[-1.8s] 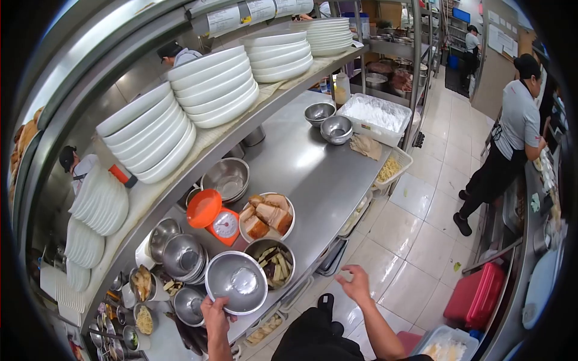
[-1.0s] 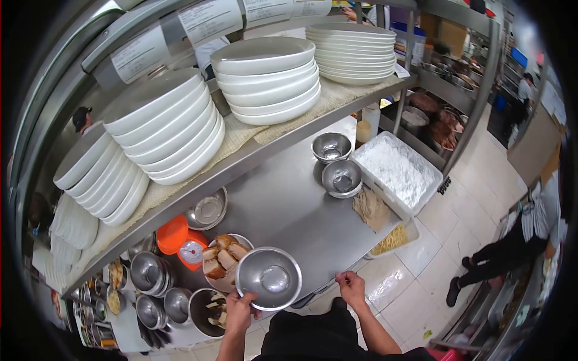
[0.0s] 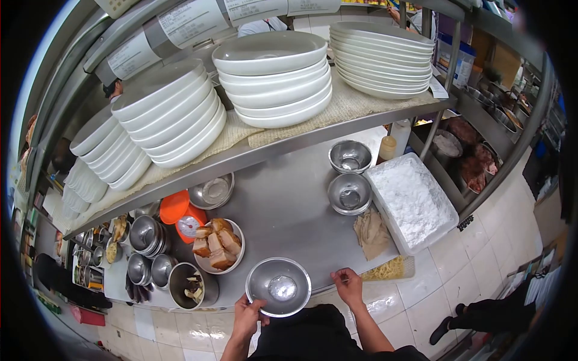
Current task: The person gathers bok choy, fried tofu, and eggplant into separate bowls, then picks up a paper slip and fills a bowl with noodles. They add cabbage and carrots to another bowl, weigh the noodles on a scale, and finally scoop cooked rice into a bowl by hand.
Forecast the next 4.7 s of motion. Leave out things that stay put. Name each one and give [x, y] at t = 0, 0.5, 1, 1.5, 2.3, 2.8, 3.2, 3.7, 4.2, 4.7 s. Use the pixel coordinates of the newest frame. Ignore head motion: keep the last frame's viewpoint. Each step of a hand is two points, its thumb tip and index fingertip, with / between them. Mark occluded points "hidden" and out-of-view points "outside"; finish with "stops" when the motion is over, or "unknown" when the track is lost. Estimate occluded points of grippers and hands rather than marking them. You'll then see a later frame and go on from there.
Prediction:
steel bowl: [278, 287] [266, 285] [261, 287] [236, 280] [115, 243] [130, 266] stops
steel bowl: [144, 233] [144, 233] [144, 233] [144, 233] [144, 233] [144, 233] [145, 232] [138, 224] [218, 341] outside
left hand: [263, 300]/[263, 295] [252, 299]/[252, 295] [248, 302]/[247, 297] [220, 294]/[220, 291] [109, 254]/[110, 253] [128, 267]/[131, 270] [136, 232]/[133, 227] [125, 225]/[127, 224] [204, 327]/[211, 325] outside
right hand: [333, 272]/[337, 274] [324, 270]/[328, 269] [315, 273]/[318, 272] [318, 271]/[320, 270] [224, 273]/[227, 274] [183, 269]/[187, 269] [204, 292]/[206, 292] [219, 333]/[222, 333] outside outside

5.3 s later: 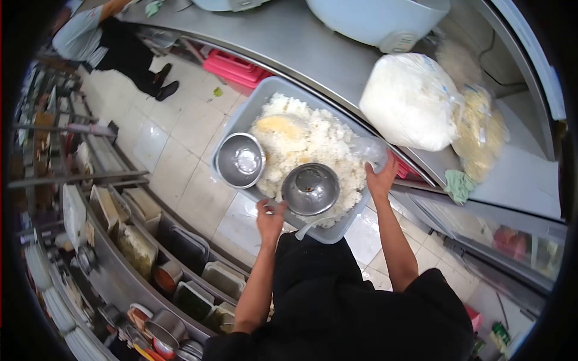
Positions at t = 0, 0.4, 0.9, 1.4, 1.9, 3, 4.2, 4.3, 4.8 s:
steel bowl: [240, 161] [237, 157] [182, 190] [237, 164] stops
steel bowl: [311, 190] [311, 190] [311, 190] [311, 190] [311, 190] [311, 190] [311, 190] [311, 190] [299, 185]
clear plastic glove: [239, 149] [237, 153] [235, 157] [269, 109] [241, 186] [266, 262] [307, 214] [313, 211] hidden
left hand: [281, 200]/[269, 200] [236, 174]/[243, 175] [177, 212]/[180, 211] [230, 183]/[232, 183] [266, 217]/[251, 217] [271, 295]/[271, 303] [326, 254]/[322, 259] [335, 256]/[330, 260] [286, 200]/[287, 203]
right hand: [370, 161]/[385, 149] [291, 144]/[291, 139] [233, 147]/[234, 139] [278, 118]/[275, 105] [266, 204]/[269, 197] [266, 274]/[263, 265] [285, 207]/[286, 181] [291, 204]/[299, 169] [324, 186]/[325, 176]

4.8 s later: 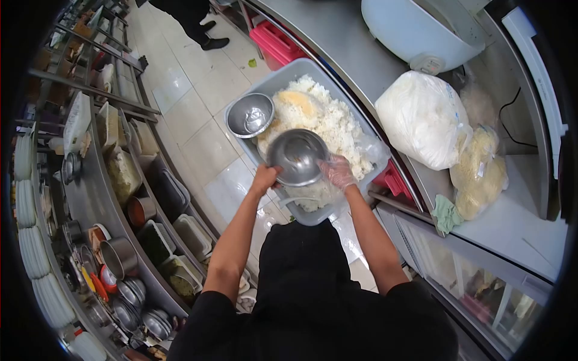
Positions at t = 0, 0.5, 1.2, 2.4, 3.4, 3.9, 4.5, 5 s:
steel bowl: [298, 157] [231, 186] [244, 210] [254, 206] [275, 179] [283, 183] [287, 181] [278, 170]
pale plastic rice paddle: [298, 200] [295, 180] [311, 99] stops
left hand: [281, 166]/[280, 171] [226, 202]/[229, 204] [241, 228]/[242, 225] [247, 225]/[250, 225] [266, 198]/[263, 185] [274, 201]/[269, 186] [278, 200]/[278, 189] [268, 190]/[268, 180]
right hand: [320, 167]/[324, 160] [298, 183]/[305, 182] [306, 132]/[309, 112] [313, 179]/[323, 152] [330, 193]/[329, 176] [306, 170]/[315, 157] [322, 149]/[334, 124] [332, 141]/[337, 131]

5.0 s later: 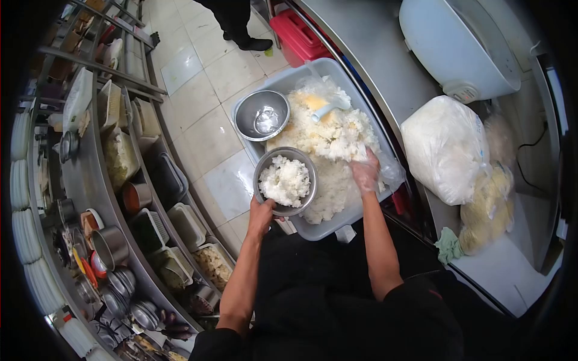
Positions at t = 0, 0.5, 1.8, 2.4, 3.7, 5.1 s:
steel bowl: [285, 181] [283, 182] [261, 184] [273, 187] [267, 227] [92, 273]
left hand: [273, 202]/[274, 189] [269, 198]/[270, 185] [247, 203]/[251, 190] [258, 204]/[261, 191] [264, 245]/[267, 234] [98, 282]/[97, 277]
right hand: [347, 154]/[354, 145] [357, 148]/[354, 148] [299, 188]/[323, 175] [316, 191]/[328, 178] [346, 193]/[354, 175] [349, 193]/[353, 191]

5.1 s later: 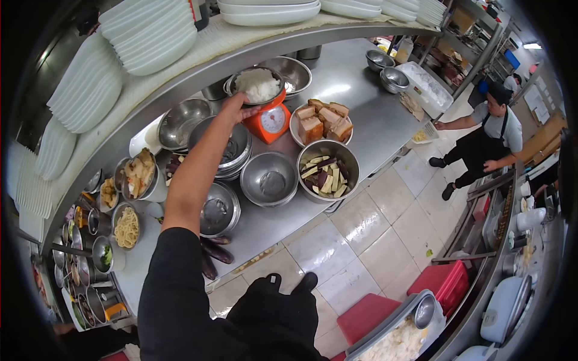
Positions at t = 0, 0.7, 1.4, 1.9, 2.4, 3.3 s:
steel bowl: [424, 311] [424, 311] [424, 311] [424, 311] [424, 311] [415, 323]
steel bowl: [256, 87] [252, 88] [148, 233] [129, 282] hidden hidden
left hand: [247, 98]/[250, 96] [246, 96]/[247, 102] [147, 262]/[142, 249] [141, 297]/[152, 296] [322, 283]/[319, 281] [402, 317]/[400, 317]
right hand: [356, 360]/outside [376, 291]/[377, 293] [384, 281]/[385, 283] [386, 329]/[386, 331] [369, 346]/[373, 353] [369, 348]/[373, 349]

